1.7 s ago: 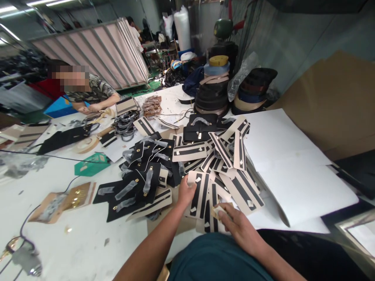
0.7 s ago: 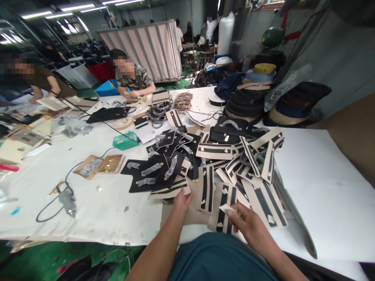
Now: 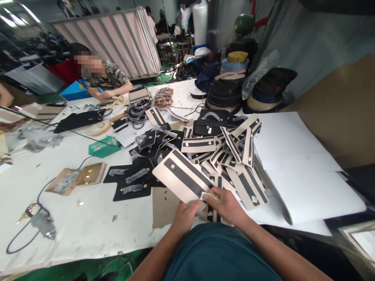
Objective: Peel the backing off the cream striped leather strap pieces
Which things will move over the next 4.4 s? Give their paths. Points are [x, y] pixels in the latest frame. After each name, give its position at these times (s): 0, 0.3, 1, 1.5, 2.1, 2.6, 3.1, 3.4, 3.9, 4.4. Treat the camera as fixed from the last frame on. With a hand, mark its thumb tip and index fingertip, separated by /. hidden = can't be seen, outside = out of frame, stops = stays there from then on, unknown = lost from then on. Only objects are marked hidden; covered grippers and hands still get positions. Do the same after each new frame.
roll of tan adhesive tape with white backing: [207, 197] [210, 195] [209, 202] [205, 205] hidden hidden hidden [200, 212] [223, 199] [220, 191]
cream leather panel with black stripes: [183, 178] [190, 171] [188, 193] [188, 199] [203, 197] [207, 197] [206, 197] [202, 192] [237, 181] [237, 181]
left hand: [200, 201]/[205, 198] [205, 194]/[205, 191] [186, 199]/[181, 202] [191, 186]/[191, 185] [205, 190]/[209, 184] [212, 192]/[212, 186] [212, 188]/[211, 185] [206, 177]/[204, 176] [199, 162]/[196, 158] unknown
right hand: [206, 195]/[211, 203] [208, 193]/[212, 202] [209, 205]/[213, 212] [207, 207]/[209, 213] [210, 190]/[211, 194] [214, 188]/[218, 195] [215, 190]/[216, 194] [204, 212]/[204, 216] [218, 202]/[225, 214] [219, 190]/[221, 202]

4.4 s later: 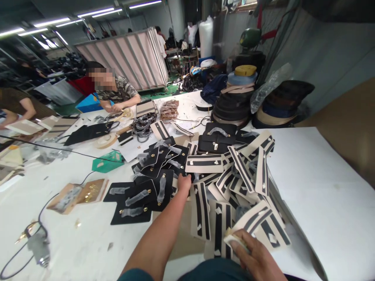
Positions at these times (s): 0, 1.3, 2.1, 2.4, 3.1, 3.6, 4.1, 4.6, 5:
roll of tan adhesive tape with white backing: [232, 238] [229, 250] [221, 237] [216, 225] [234, 234] [222, 242] [221, 255] [219, 248] [226, 251]
cream leather panel with black stripes: hidden [193, 203] [195, 226] [207, 242] [213, 236] [198, 224] [197, 240] [200, 223] [202, 213]
right hand: [232, 239]/[234, 253] [231, 250]/[230, 261] [222, 236]/[226, 249] [215, 223]/[219, 234] [211, 244]/[215, 254] [221, 240]/[228, 252] [216, 251]/[227, 261] [217, 246]/[226, 256] [220, 235]/[228, 248]

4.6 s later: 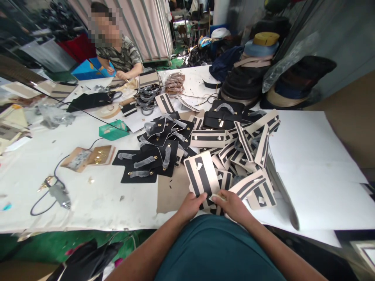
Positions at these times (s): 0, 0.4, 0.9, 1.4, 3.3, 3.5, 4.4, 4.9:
roll of tan adhesive tape with white backing: [216, 198] [222, 199] [230, 200] [239, 202] hidden hidden [237, 211] [243, 215]
cream leather panel with black stripes: [202, 176] [205, 167] [212, 166] [246, 172] [222, 151] stops
cream leather panel with black stripes: hidden hidden hidden hidden [188, 121] [194, 128] [215, 174] [223, 195]
left hand: [208, 193]/[210, 192] [219, 190]/[217, 184] [216, 190]/[218, 187] [225, 186]/[229, 185] [188, 124]/[185, 123] [195, 135]/[193, 131] [210, 190]/[208, 177] [220, 198]/[225, 181]
right hand: [214, 196]/[221, 204] [218, 188]/[224, 197] [219, 190]/[222, 197] [231, 191]/[231, 198] unknown

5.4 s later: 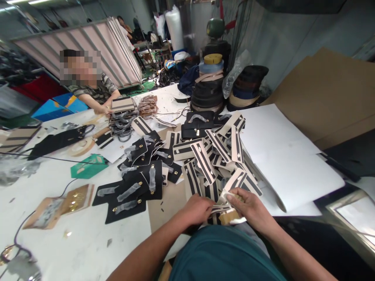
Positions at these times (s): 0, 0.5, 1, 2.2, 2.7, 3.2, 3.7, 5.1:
roll of tan adhesive tape with white backing: [230, 217] [223, 218] [221, 215] [207, 213] [208, 218] [209, 219] [208, 218] hidden
cream leather panel with black stripes: [218, 208] [203, 206] [204, 204] [193, 206] [189, 199] [194, 178] [194, 176] [198, 163]
left hand: [213, 209]/[216, 211] [201, 195]/[204, 186] [206, 194]/[210, 193] [198, 220]/[198, 216] [193, 211]/[195, 206] [196, 202]/[196, 191] [202, 198]/[198, 188] [174, 138]/[165, 135]
right hand: [228, 195]/[231, 203] [213, 198]/[216, 205] [212, 193]/[217, 202] [206, 210]/[208, 212] [205, 207]/[206, 213] [204, 205]/[204, 209] [205, 201]/[205, 202] unknown

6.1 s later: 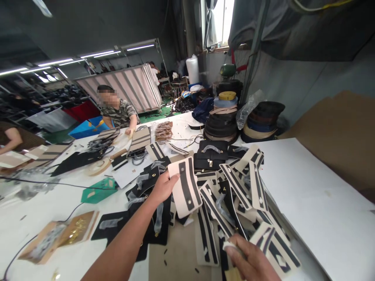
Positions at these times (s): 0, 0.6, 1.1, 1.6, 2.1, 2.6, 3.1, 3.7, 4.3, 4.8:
roll of tan adhesive tape with white backing: [232, 269] outside outside outside outside outside outside outside outside outside
cream leather panel with black stripes: [185, 187] outside outside [204, 264] [203, 260] [202, 257] [206, 237] [208, 230] [203, 220] [240, 180]
left hand: [179, 174]/[181, 172] [214, 240]/[219, 232] [229, 250]/[227, 244] [199, 237]/[196, 229] unknown
right hand: [228, 246]/[236, 262] [229, 258]/[240, 276] [231, 259]/[235, 272] outside [227, 280]/outside outside outside outside outside [233, 279]/outside

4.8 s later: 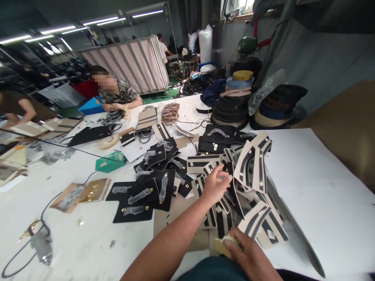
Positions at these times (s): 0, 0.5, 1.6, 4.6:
bunch of cream and black leather panels: hidden hidden [226, 191] [247, 181]
left hand: [230, 176]/[223, 165] [195, 171]/[192, 171] [172, 246]/[173, 239] [231, 168]/[233, 168]

